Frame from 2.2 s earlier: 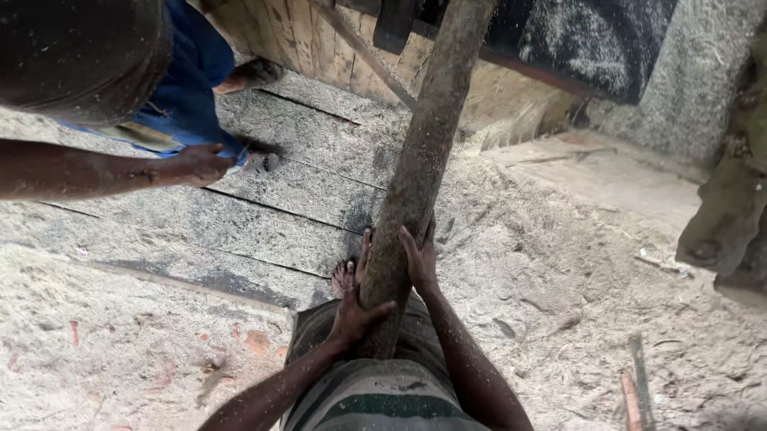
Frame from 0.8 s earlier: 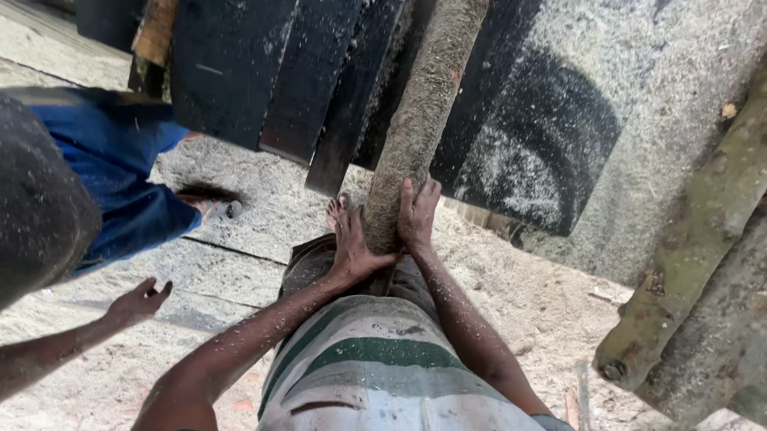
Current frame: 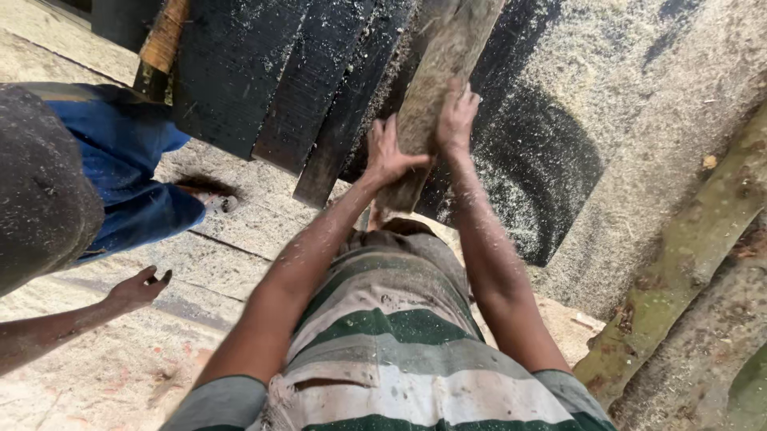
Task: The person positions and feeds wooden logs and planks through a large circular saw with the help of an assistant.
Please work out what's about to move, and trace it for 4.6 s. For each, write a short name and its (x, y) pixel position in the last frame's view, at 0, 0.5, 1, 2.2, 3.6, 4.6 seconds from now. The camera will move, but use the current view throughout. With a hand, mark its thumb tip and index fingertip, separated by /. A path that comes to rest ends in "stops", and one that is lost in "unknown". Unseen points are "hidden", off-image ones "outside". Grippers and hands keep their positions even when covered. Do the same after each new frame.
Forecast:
slim brown log: (440, 90) (454, 67) (462, 43) hidden (269, 412) (284, 356)
left hand: (428, 164)/(387, 115) (462, 110)/(414, 59) (338, 242)/(337, 237) (231, 303)/(233, 301) outside outside/(242, 421)
right hand: (456, 86)/(469, 83) (448, 120)/(466, 106) (487, 42)/(504, 33) (336, 204)/(353, 172) (261, 423)/(306, 396) (254, 380)/(305, 346)

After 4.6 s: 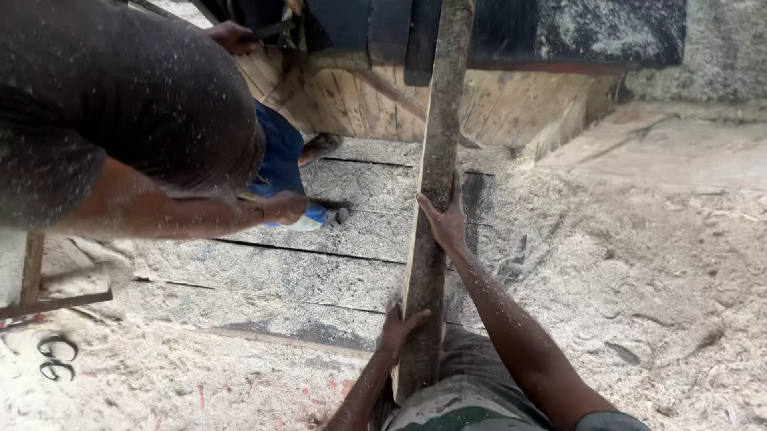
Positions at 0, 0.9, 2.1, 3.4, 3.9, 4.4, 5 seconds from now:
slim brown log: (439, 180) (450, 38) outside hidden hidden hidden hidden
left hand: (429, 312)/(416, 294) (443, 130)/(436, 136) outside (504, 66)/(500, 57) (582, 118)/(575, 113) (706, 118)/(666, 117) (646, 120)/(601, 112)
right hand: (419, 195)/(456, 170) (427, 81)/(468, 68) outside outside/(745, 193) outside (755, 169)/outside (672, 93)/(646, 105)

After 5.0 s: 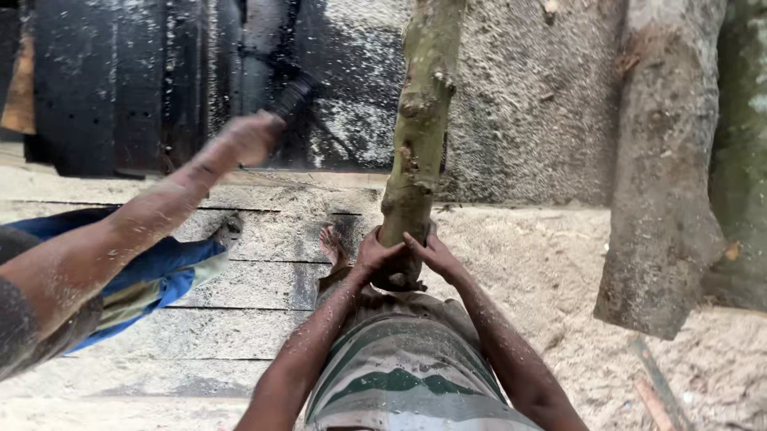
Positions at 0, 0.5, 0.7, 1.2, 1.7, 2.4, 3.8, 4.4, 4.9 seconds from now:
knobby green log: (422, 132) (367, 131) (358, 141) (263, 221) (189, 403) (168, 408) (183, 147) (181, 50) (196, 17)
left hand: (407, 244)/(384, 224) (379, 255)/(382, 225) (391, 256)/(388, 226) (271, 310)/(294, 286) outside outside (240, 266)/(258, 247) (230, 173)/(250, 177) (254, 135)/(232, 150)
right hand: (407, 237)/(409, 228) (381, 221)/(407, 202) (394, 221)/(410, 210) (276, 251)/(334, 216) outside/(274, 405) outside/(266, 413) (216, 230)/(263, 200) (213, 124)/(259, 101) (222, 75)/(270, 56)

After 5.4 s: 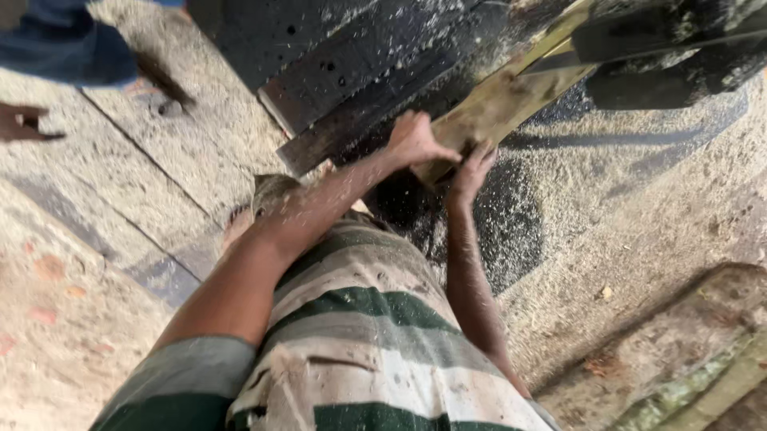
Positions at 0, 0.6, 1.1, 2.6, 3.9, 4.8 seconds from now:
knobby green log: (503, 102) (530, 79) hidden (313, 346) (216, 330) (343, 231)
left hand: (456, 157)/(425, 142) (345, 197)/(338, 188) (302, 198)/(291, 184) (274, 361)/(287, 344) outside/(110, 367) (216, 364)/(229, 273)
right hand: (484, 138)/(500, 141) (548, 85)/(568, 90) (531, 136)/(568, 138) (316, 389)/(328, 358) (126, 407)/(189, 382) (253, 295)/(306, 285)

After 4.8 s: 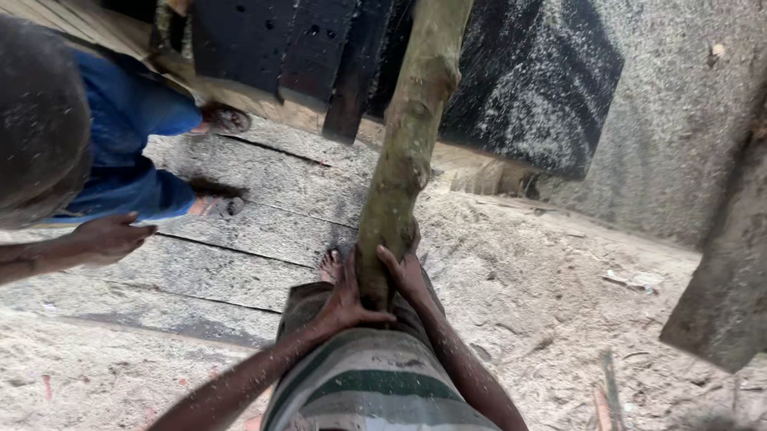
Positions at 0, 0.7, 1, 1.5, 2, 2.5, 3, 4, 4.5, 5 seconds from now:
knobby green log: (411, 144) outside outside outside outside (459, 47) (450, 104) (338, 313) (356, 233) (380, 134)
left hand: (392, 322)/(351, 245) (443, 133)/(397, 68) (465, 64)/(416, 1) (439, 78)/(419, 60) (315, 234)/(309, 239) (279, 267)/(272, 273) (366, 203)/(360, 209) outside/(304, 401) (328, 365)/(319, 331) (352, 263)/(332, 238)
right hand: (380, 248)/(416, 220) (433, 65)/(468, 51) outside outside outside (547, 238)/(557, 268) (437, 391)/(427, 398) (324, 322)/(363, 288) (344, 229)/(387, 203) (359, 193)/(396, 179)

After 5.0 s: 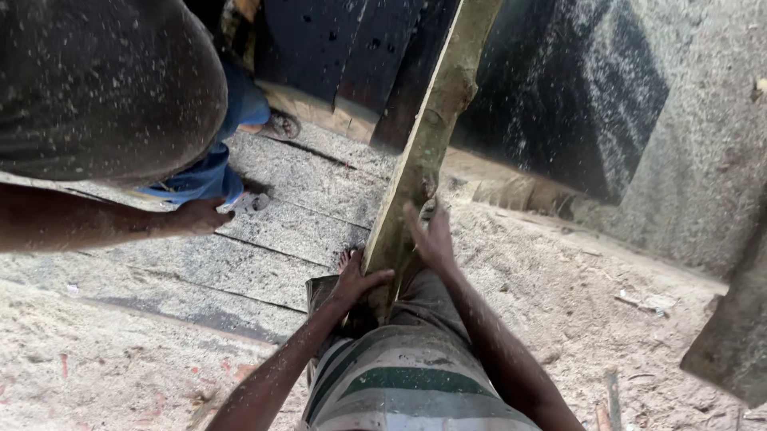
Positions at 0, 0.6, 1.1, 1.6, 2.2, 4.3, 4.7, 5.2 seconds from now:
knobby green log: (425, 150) (463, 52) (486, 4) outside hidden hidden hidden hidden
thick grey-brown log: (733, 329) (733, 329) (733, 329) (733, 329) (733, 329) (589, 211) (545, 180) (516, 150)
left hand: (391, 273)/(368, 246) (433, 196)/(416, 143) (448, 60)/(462, 21) outside (496, 215)/(499, 205) (650, 304)/(585, 291) (547, 238)/(511, 234) (502, 214)/(483, 236)
right hand: (404, 207)/(435, 194) (434, 98)/(463, 95) (533, 20)/(536, 19) (602, 246)/(582, 252) (718, 303)/(713, 306) (647, 289)/(614, 277) (617, 286)/(614, 293) (578, 237)/(558, 227)

